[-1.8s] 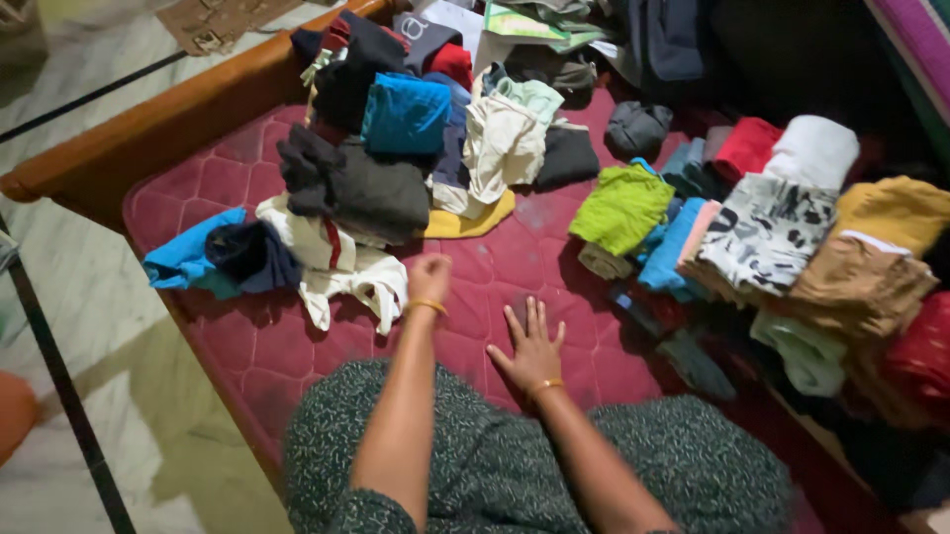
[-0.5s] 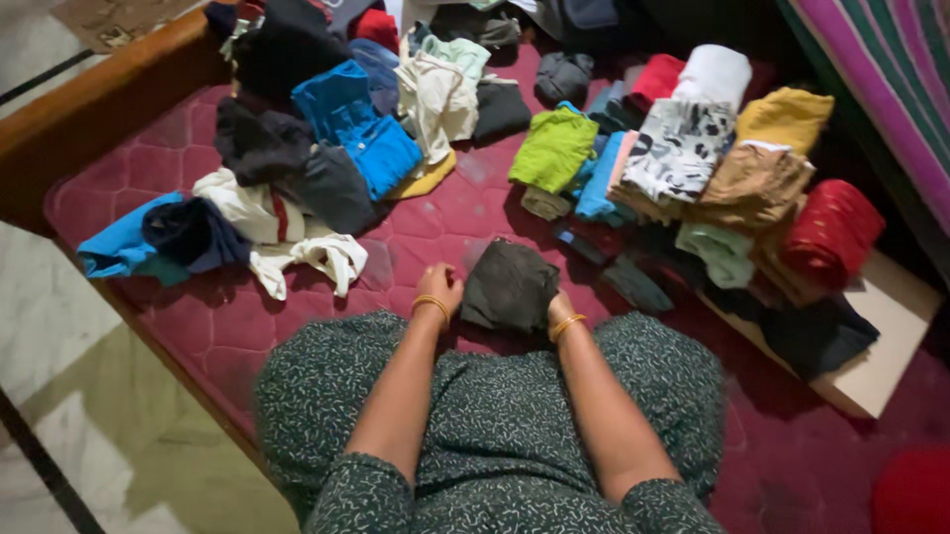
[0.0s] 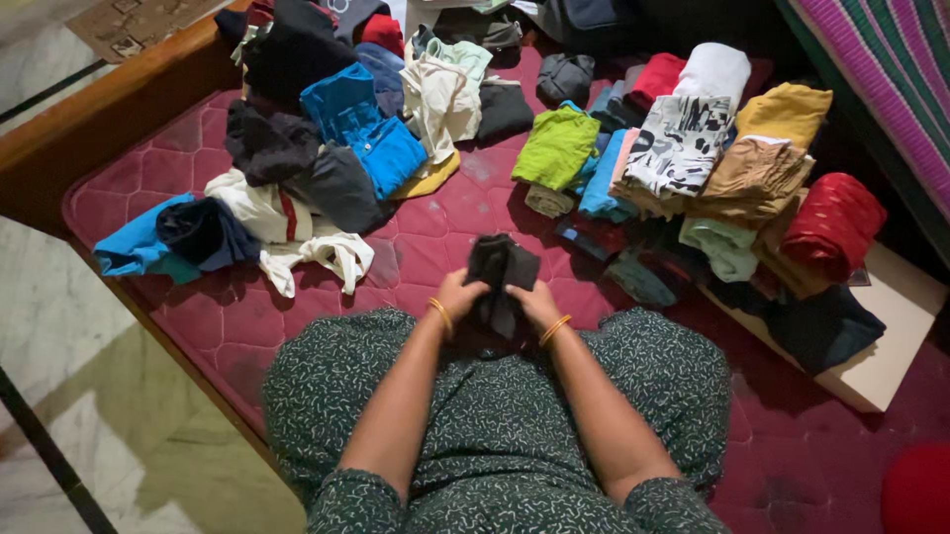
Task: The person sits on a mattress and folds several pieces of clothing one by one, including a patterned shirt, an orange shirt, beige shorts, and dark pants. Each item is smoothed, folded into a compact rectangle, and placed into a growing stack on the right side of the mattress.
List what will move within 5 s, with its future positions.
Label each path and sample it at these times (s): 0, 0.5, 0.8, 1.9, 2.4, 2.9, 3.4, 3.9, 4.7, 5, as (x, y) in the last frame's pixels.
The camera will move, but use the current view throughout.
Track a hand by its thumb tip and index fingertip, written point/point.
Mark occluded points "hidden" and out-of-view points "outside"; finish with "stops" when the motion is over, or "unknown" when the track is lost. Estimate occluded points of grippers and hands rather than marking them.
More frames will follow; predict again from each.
dark olive pants: (500, 279) (492, 274) (515, 277) (448, 272) (447, 271) (470, 277) (459, 280) (456, 272) (447, 269) (472, 275)
left hand: (488, 286)/(487, 273) (424, 274)/(412, 270) (468, 284)/(477, 274) (404, 265)/(385, 257) (363, 245)/(362, 247) (382, 270)/(382, 262) (342, 312)/(343, 302) (362, 262)/(324, 249) (333, 238)/(303, 237) (408, 240)/(391, 230)
right hand: (506, 285)/(505, 276) (564, 270)/(573, 262) (493, 293)/(493, 288) (560, 277)/(562, 253) (561, 276)/(559, 270) (563, 345)/(559, 338) (586, 338)/(579, 327) (569, 284)/(579, 262) (577, 270)/(591, 261) (562, 261)/(568, 257)

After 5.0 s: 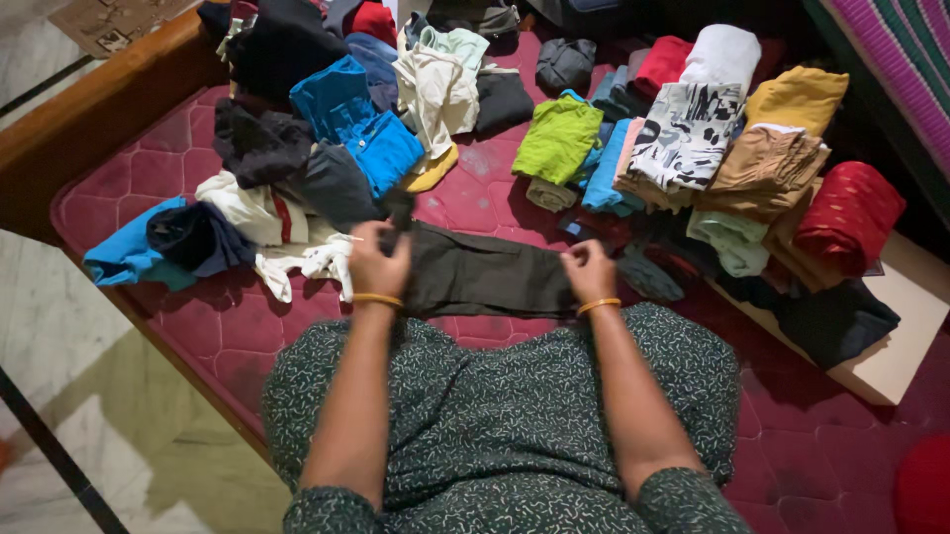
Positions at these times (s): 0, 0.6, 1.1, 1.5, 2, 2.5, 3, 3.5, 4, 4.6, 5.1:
dark olive pants: (472, 271) (536, 272) (521, 273) (503, 228) (484, 244) (510, 252) (540, 256) (554, 256) (511, 288) (524, 281) (745, 299)
left hand: (404, 238)/(386, 229) (477, 273)/(474, 267) (459, 272)/(438, 266) (410, 240)/(441, 254) (445, 249)/(423, 258) (469, 252)/(459, 236) (518, 285)/(518, 270) (525, 304)/(532, 279) (500, 273)/(479, 271) (508, 279)/(520, 283) (521, 318)/(511, 321)
right hand: (564, 255)/(571, 250) (581, 273)/(590, 266) (569, 275)/(570, 267) (559, 273)/(560, 263) (533, 298)/(528, 279) (512, 313)/(508, 291) (562, 267)/(574, 255) (543, 276)/(575, 247) (532, 272)/(551, 260) (549, 268)/(540, 278) (779, 322)/(765, 325)

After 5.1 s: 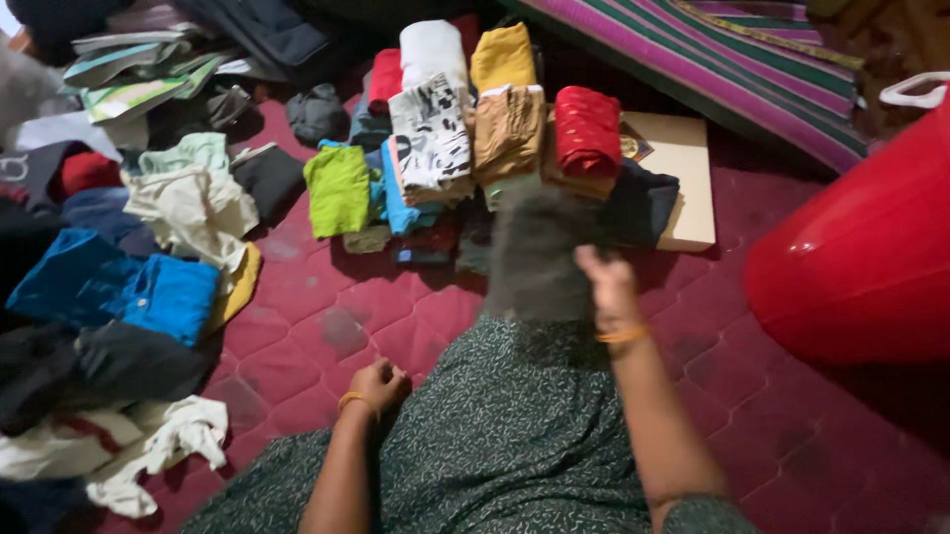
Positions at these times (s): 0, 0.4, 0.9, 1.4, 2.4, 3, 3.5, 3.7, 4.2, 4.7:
dark olive pants: (542, 255) (686, 182) (615, 219) stops
gray, white and beige T-shirt: (137, 363) (137, 363) (137, 363) (137, 363) (346, 327) (344, 339) (345, 347) (340, 347) (368, 336) (331, 354)
left hand: (402, 367)/(396, 375) (394, 372)/(389, 374) (393, 375)/(385, 376) (372, 376)/(365, 377) (312, 339)/(312, 334) (337, 344)/(341, 355) (294, 374)/(276, 369) (353, 376)/(338, 361) (347, 384)/(345, 372) (252, 397)/(243, 394)
right hand: (585, 252)/(580, 258) (717, 187)/(700, 191) (634, 195)/(641, 197) (364, 387)/(355, 359) (350, 320)/(341, 328) (358, 359)/(364, 336) (378, 333)/(382, 312) (379, 363)/(361, 336) (444, 292)/(456, 282) (411, 293)/(413, 298)

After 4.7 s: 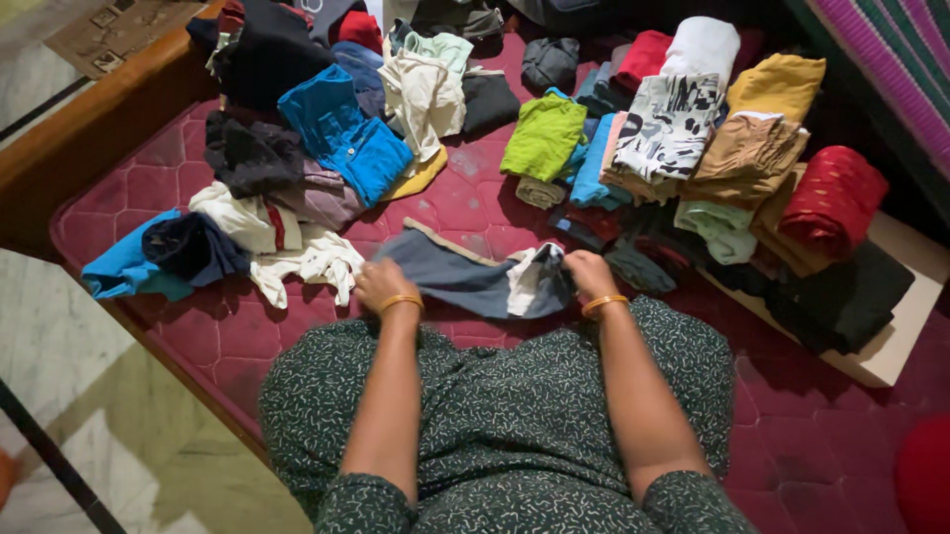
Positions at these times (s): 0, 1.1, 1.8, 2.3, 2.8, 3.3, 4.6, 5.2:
gray, white and beige T-shirt: (472, 274) (455, 290) (453, 286) (505, 259) (471, 207) (468, 231) (483, 266) (471, 293)
left hand: (401, 272)/(396, 267) (506, 290)/(514, 306) (495, 277)/(495, 288) (415, 225)/(429, 233) (377, 135)/(360, 136) (471, 338)/(454, 313) (435, 280)/(412, 250) (407, 308)/(399, 301)
right hand: (563, 260)/(561, 266) (521, 270)/(519, 269) (509, 271)/(507, 271) (611, 232)/(599, 224) (553, 100)/(559, 79) (499, 318)/(517, 305) (516, 290)/(524, 254) (513, 333)/(513, 332)

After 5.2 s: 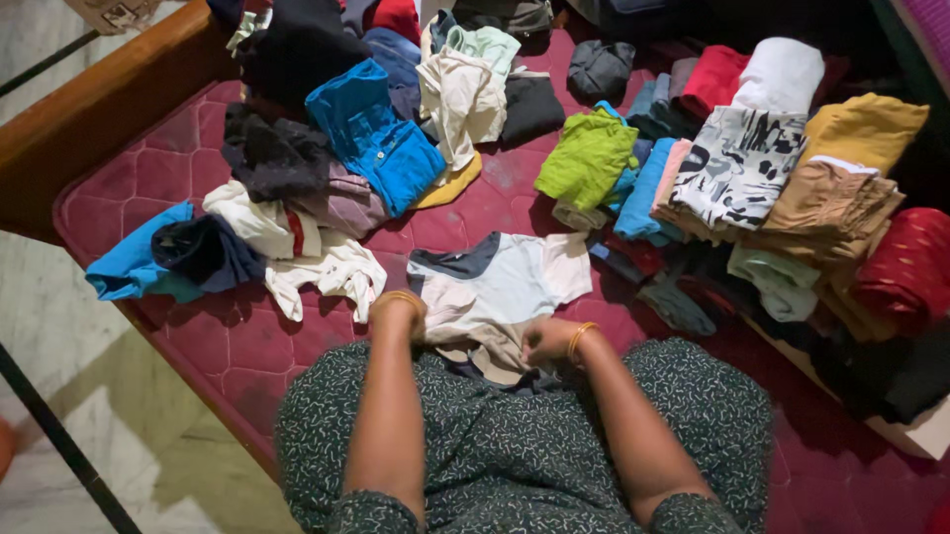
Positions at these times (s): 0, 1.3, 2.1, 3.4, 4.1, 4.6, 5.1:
gray, white and beige T-shirt: (490, 304) (511, 304) (535, 335) outside (660, 533) (534, 304) (536, 305)
left hand: (422, 315)/(413, 306) (435, 260)/(439, 254) (425, 307)/(424, 297) outside (509, 525)/(500, 514) (532, 264)/(532, 254) (538, 272)/(537, 230)
right hand: (531, 353)/(531, 352) (594, 289)/(594, 286) (685, 315)/(680, 305) outside outside/(853, 509) (554, 248)/(553, 249) (559, 267)/(558, 251)

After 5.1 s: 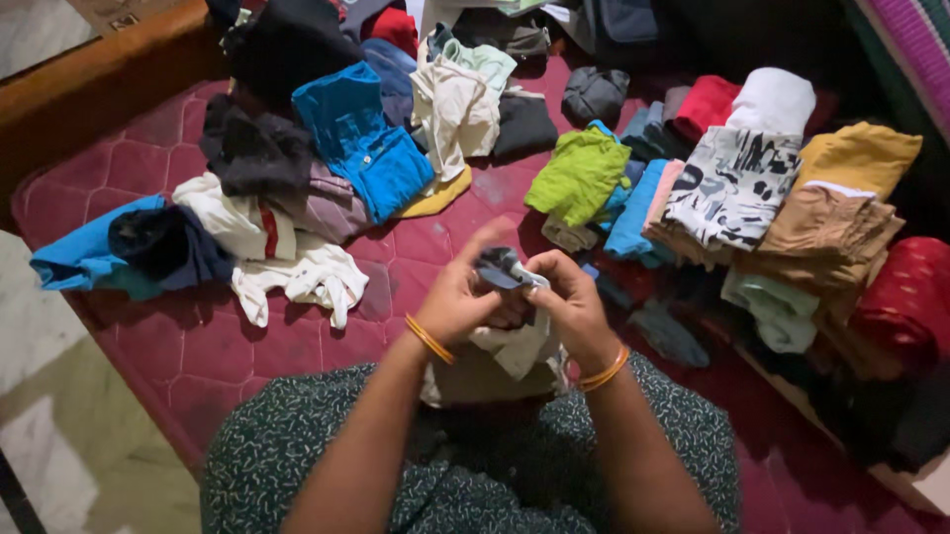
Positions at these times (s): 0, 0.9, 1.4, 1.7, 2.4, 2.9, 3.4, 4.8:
gray, white and beige T-shirt: (500, 329) (430, 330) (520, 486) (501, 333) (487, 326) (483, 312) (481, 305) (488, 300)
left hand: (505, 295)/(505, 252) (458, 310)/(418, 293) (437, 523)/(427, 505) (451, 270)/(448, 250) (468, 413)/(468, 398) (479, 447)/(477, 430) (478, 365)/(471, 358) (460, 343)/(460, 336)
right hand: (524, 291)/(524, 275) (506, 332)/(506, 319) (662, 394)/(671, 363) (663, 265)/(686, 228) (590, 386)/(574, 372) (514, 327)/(514, 316) (501, 394)/(486, 360) (524, 338)/(515, 320)

